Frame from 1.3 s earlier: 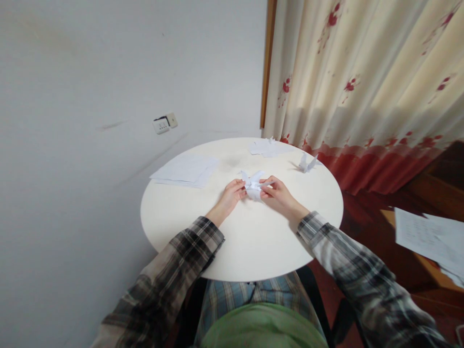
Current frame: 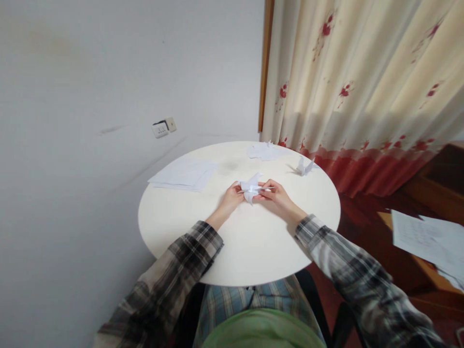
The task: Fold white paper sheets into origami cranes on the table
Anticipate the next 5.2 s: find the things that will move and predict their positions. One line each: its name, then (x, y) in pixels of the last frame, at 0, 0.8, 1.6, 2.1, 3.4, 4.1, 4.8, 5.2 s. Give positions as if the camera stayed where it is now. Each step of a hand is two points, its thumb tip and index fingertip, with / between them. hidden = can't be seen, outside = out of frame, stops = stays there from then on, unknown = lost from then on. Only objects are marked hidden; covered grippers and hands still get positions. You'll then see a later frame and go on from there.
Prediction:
white origami crane: (251, 189) (270, 184) (302, 174) (303, 174) (303, 175) (305, 176) (307, 176) (310, 175)
left hand: (252, 195)/(246, 187) (250, 195)/(244, 185) (247, 190)/(243, 186) (247, 191)/(243, 186) (246, 194)/(245, 189) (244, 193)/(245, 187) (229, 192)/(230, 181) (220, 189)/(213, 176)
right hand: (261, 191)/(264, 190) (277, 185)/(281, 186) (310, 179)/(312, 180) stops

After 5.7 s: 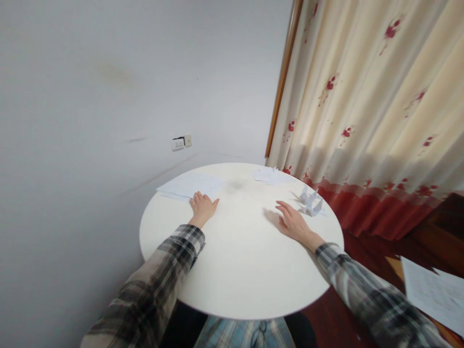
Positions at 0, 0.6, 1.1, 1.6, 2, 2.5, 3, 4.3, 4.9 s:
white paper sheet: hidden hidden (237, 191) (241, 190) (251, 192) (261, 191) (261, 191) (247, 196) (251, 204)
white paper sheet: (191, 187) (197, 182) (231, 187) (237, 185) (241, 184) (228, 174) (189, 184) (195, 186) (195, 186)
left hand: (218, 199)/(207, 196) (215, 192)/(217, 184) (234, 201)/(240, 199) (238, 198)/(245, 194) (230, 195)/(238, 190) (224, 193)/(225, 193) (208, 187)/(209, 188) (235, 201)/(237, 200) (238, 213)/(242, 203)
right hand: (282, 219)/(274, 208) (265, 204)/(265, 190) (262, 201)/(258, 183) (261, 199)/(252, 191) (273, 195)/(267, 187) (273, 200)/(268, 198) (274, 201)/(269, 200) (262, 208)/(256, 198) (263, 215)/(258, 203)

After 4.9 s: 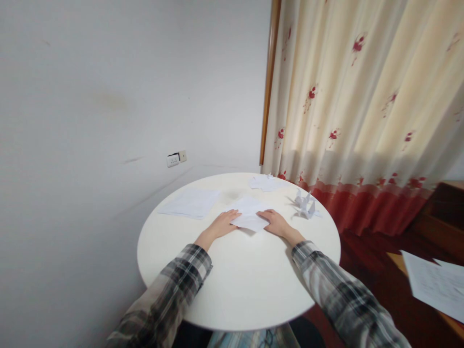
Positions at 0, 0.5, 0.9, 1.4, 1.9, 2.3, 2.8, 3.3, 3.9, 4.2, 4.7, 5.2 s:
left hand: (237, 226)/(241, 215) (228, 222)/(237, 215) (234, 224)/(237, 218) (231, 223)/(234, 219) (232, 216)/(228, 223) (231, 217)/(229, 213) (230, 218)/(226, 208) (230, 218)/(228, 208) (230, 218)/(231, 215) (229, 218)/(231, 214) (228, 219)/(232, 206) (230, 211)/(227, 200)
right hand: (263, 225)/(257, 214) (265, 224)/(260, 213) (267, 224)/(260, 216) (272, 224)/(266, 220) (268, 217)/(268, 221) (267, 216)/(272, 223) (268, 218)/(273, 223) (267, 218)/(273, 219) (266, 218)/(262, 213) (266, 216)/(265, 217) (264, 220)/(261, 216) (265, 221)/(264, 213)

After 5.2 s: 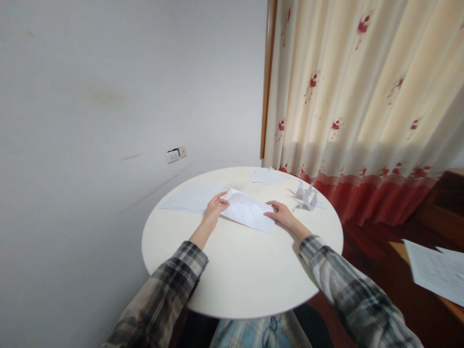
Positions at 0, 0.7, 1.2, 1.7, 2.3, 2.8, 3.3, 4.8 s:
left hand: (230, 204)/(227, 193) (230, 202)/(228, 203) (230, 206)/(230, 200) (230, 208)/(230, 198) (231, 208)/(231, 202) (231, 207)/(230, 205) (230, 209)/(230, 201) (228, 208)/(229, 206)
right hand: (266, 214)/(265, 206) (269, 206)/(267, 208) stops

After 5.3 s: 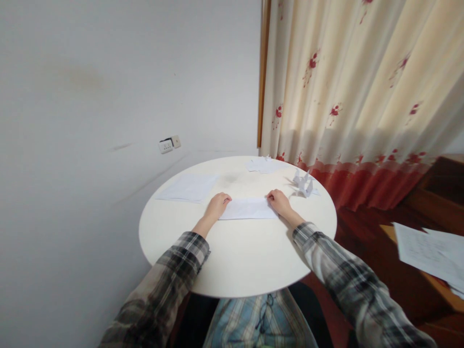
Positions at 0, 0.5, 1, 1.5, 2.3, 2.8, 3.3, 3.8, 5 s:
left hand: (228, 201)/(232, 202) (234, 202)/(241, 198) (242, 205)/(246, 206) (242, 204)/(243, 204) (243, 205)/(241, 197) (240, 205)/(237, 196) (237, 199)/(227, 189) (238, 196)/(228, 184) (243, 208)/(247, 194)
right hand: (271, 198)/(267, 198) (269, 199)/(265, 198) (263, 203)/(260, 205) (250, 202)/(249, 202) (247, 203)/(254, 193) (252, 203)/(257, 192) (247, 209)/(245, 208) (249, 209)/(247, 205) (255, 200)/(257, 196)

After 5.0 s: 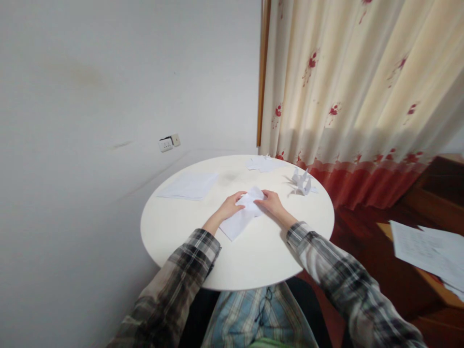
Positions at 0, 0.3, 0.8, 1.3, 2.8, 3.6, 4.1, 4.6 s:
right hand: (256, 199)/(257, 195) (258, 200)/(259, 196) (261, 197)/(263, 195) (256, 202)/(259, 189) (248, 211)/(243, 206) (250, 204)/(246, 202) (249, 214)/(244, 204) (252, 223)/(243, 205)

